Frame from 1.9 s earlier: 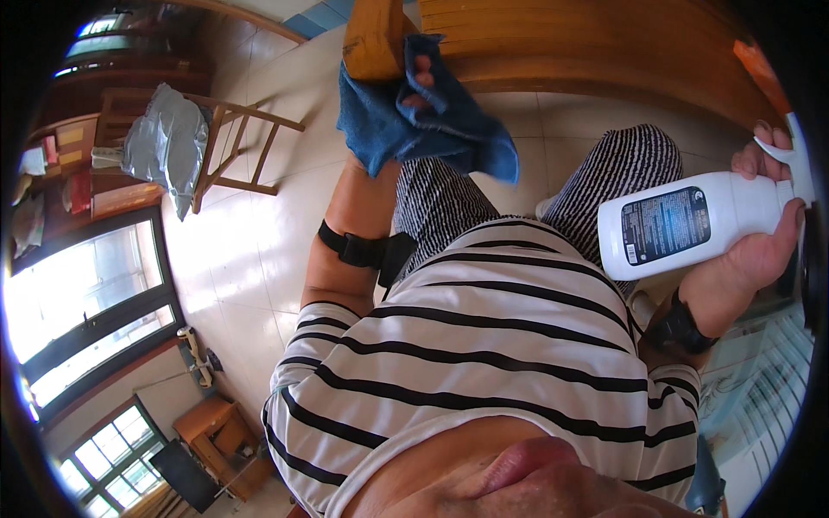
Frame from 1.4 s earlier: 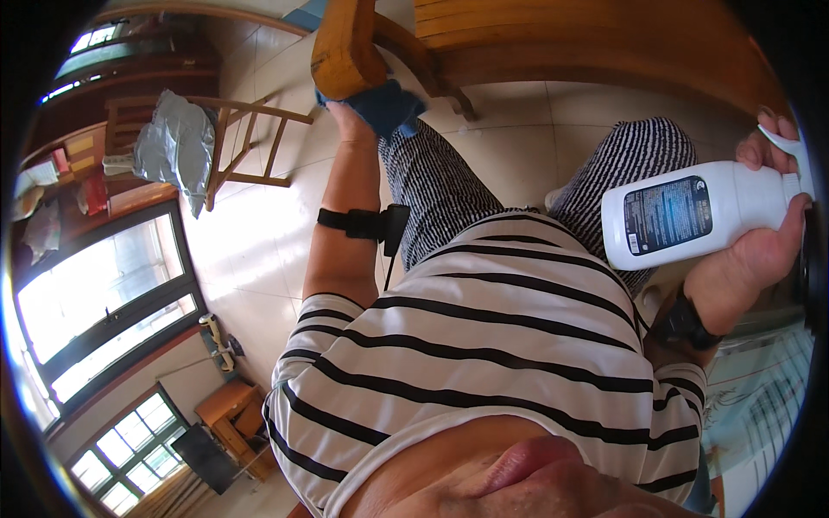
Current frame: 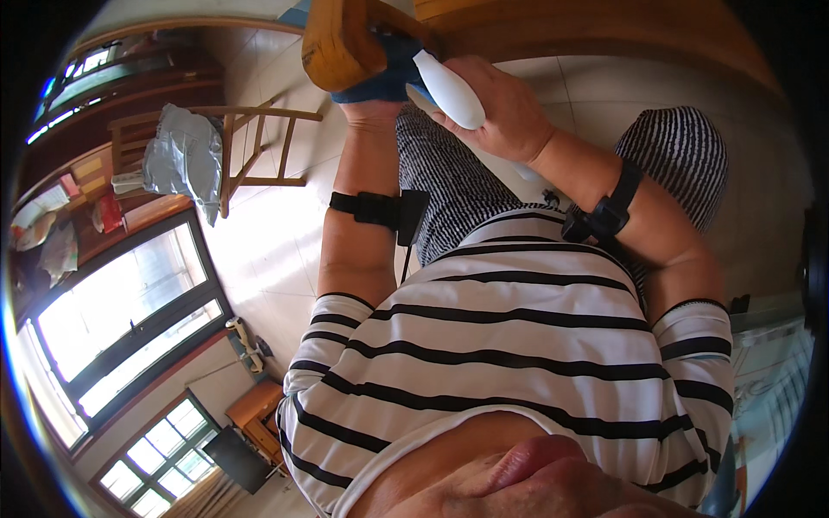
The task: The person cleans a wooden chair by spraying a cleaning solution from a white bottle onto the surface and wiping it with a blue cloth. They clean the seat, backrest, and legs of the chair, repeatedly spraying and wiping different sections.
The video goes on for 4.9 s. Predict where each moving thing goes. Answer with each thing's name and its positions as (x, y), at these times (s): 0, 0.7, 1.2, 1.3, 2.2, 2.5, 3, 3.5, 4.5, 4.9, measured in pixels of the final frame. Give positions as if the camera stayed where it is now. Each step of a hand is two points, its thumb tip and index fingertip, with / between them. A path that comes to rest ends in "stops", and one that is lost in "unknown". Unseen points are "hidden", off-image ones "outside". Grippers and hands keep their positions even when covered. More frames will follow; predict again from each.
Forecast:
blue cloth: (386, 75) (418, 82) (401, 36) (425, 55) (395, 24) (387, 101) (399, 85) (399, 94) (424, 65) (436, 79)
white spray bottle: (473, 114) (486, 119) (565, 109) (567, 107) (558, 89) (517, 77) (522, 68) (534, 90) (575, 84) (574, 91)
left hand: (345, 45)/(363, 18) (443, 65)/(437, 46) (379, 23)/(375, 7) (410, 29)/(395, 14) (401, 22)/(391, 3) (426, 72)/(399, 37) (464, 62)/(429, 17) (440, 68)/(411, 32) (467, 64)/(443, 54) (470, 70)/(452, 63)
right hand: (439, 115)/(442, 69) (449, 111)/(462, 70) (531, 60)/(543, 13) (535, 58)/(547, 14) (516, 56)/(515, 12) (468, 44)/(442, 13) (462, 22)/(439, 1) (471, 44)/(455, 27) (522, 25)/(511, 5) (522, 31)/(515, 11)

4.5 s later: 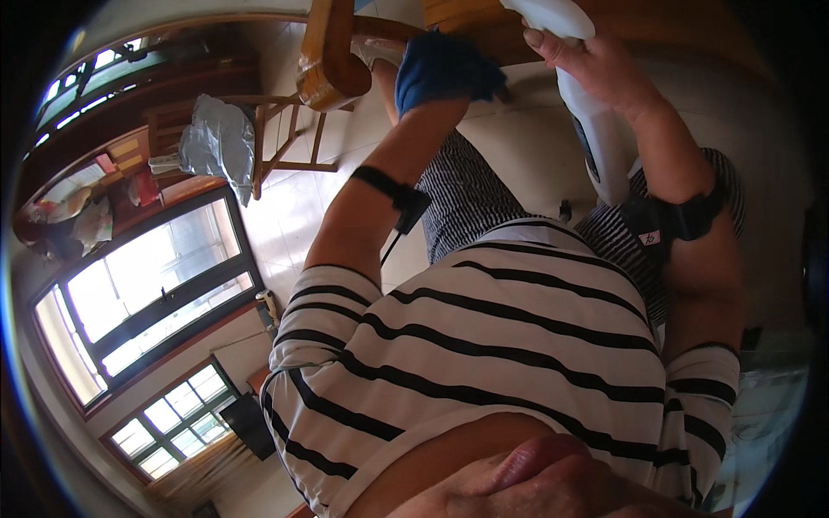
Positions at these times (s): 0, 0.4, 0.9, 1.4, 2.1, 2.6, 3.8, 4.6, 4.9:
blue cloth: (440, 71) (453, 86) (420, 68) (428, 72) (445, 81) (496, 138) (501, 119) (519, 93) (539, 41)
white spray bottle: (583, 101) (581, 110) (582, 105) (586, 100) (589, 98) (569, 22) outside hidden hidden
left hand: (484, 71)/(460, 60) (487, 77)/(469, 69) (459, 63)/(437, 48) (449, 60)/(435, 45) (477, 68)/(469, 60) (481, 128)/(494, 113) (495, 112)/(516, 96) (465, 101)/(496, 76) (306, 104)/(321, 78)

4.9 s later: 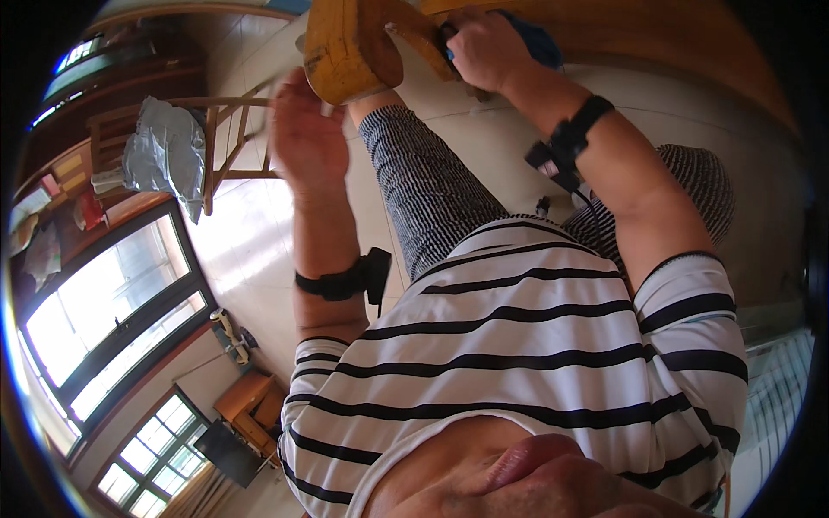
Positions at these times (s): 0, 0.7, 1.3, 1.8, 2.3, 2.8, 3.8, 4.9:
blue cloth: (531, 41) (519, 87) (410, 7) (446, 79) (440, 26) (422, 26) outside (447, 91)
left hand: (280, 99)/(298, 69) (234, 32)/(239, 4) (258, 30)/outside (257, 25)/outside (260, 19)/outside (264, 19)/outside (258, 23)/outside (231, 28)/outside
right hand: (461, 43)/(455, 31) (499, 22)/(489, 17) (390, 52)/(381, 19) (406, 25)/(396, 5) (413, 56)/(408, 33) (404, 60)/(401, 36) (376, 38)/(371, 6) (345, 10)/outside

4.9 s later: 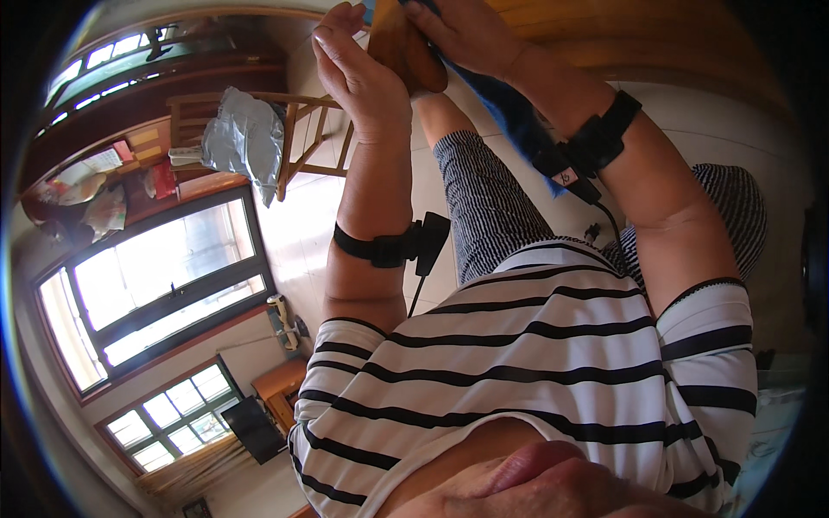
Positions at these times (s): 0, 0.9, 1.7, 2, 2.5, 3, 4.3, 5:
blue cloth: (499, 101) (460, 83) (463, 73) (441, 69) (449, 63) (435, 62) (435, 32) (449, 11)
left hand: (312, 34)/(349, 9) (319, 30)/(350, 11) (300, 45)/(341, 11) (292, 66)/(336, 19) (304, 78)/(321, 29) (314, 74)/(330, 31) (416, 43)/(419, 7) (494, 56)/(457, 23)
right hand: (408, 26)/(414, 8) (445, 123)/(455, 102) (443, 133)/(446, 95) (444, 130)/(429, 89) (431, 49)/(417, 29) (425, 60)/(405, 33) outside (387, 9)/outside

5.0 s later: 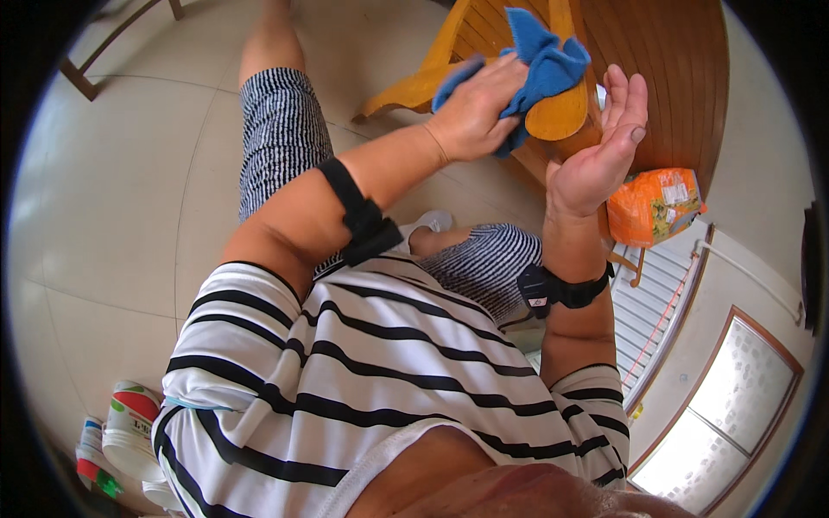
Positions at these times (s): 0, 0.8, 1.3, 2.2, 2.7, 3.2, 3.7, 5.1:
blue cloth: (541, 67) (534, 68) (535, 82) (551, 50) (521, 21) (462, 53) (447, 83) (381, 99)
white spray bottle: (601, 95) (601, 95) (601, 95) (601, 95) (601, 95) (601, 95) (601, 95) (569, 91)
left hand: (509, 113)/(533, 78) (521, 116)/(541, 89) (521, 115)/(547, 89) (560, 70)/(565, 67) outside (451, 59)/(453, 47) (455, 99)/(459, 85) (371, 61)/(400, 65)
right hand: (637, 131)/(636, 80) (647, 131)/(630, 80) (646, 127)/(629, 78) (621, 145)/(609, 90) (590, 144)/(580, 102) (602, 128)/(590, 92) (598, 121)/(587, 89) (613, 88)/(629, 114)

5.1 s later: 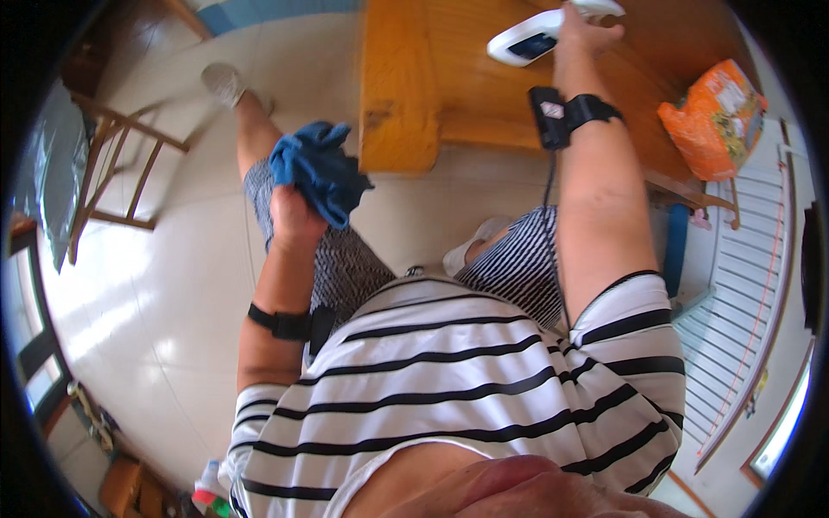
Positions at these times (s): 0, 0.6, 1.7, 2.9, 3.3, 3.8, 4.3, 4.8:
blue cloth: (317, 171) (367, 193) (372, 162) (379, 156) (365, 148) (365, 121) (371, 106) (376, 106)
white spray bottle: (544, 34) (496, 175) (413, 226) (480, 231) (484, 217) (488, 214) (491, 208) (498, 198)
left hand: (284, 153)/(322, 130) (343, 173)/(367, 160) (353, 154)/(378, 139) (356, 116)/(351, 105) (360, 143)/(361, 116) (360, 113)/(358, 90) (390, 109)/(364, 70) (367, 65)/(368, 43)
right hand: (573, 2)/(615, 21) (512, 140)/(522, 107) (385, 211)/(401, 184) (467, 219)/(473, 184) (466, 215)/(476, 175) (467, 213)/(480, 171) (471, 202)/(488, 155) (479, 191)/(495, 147)

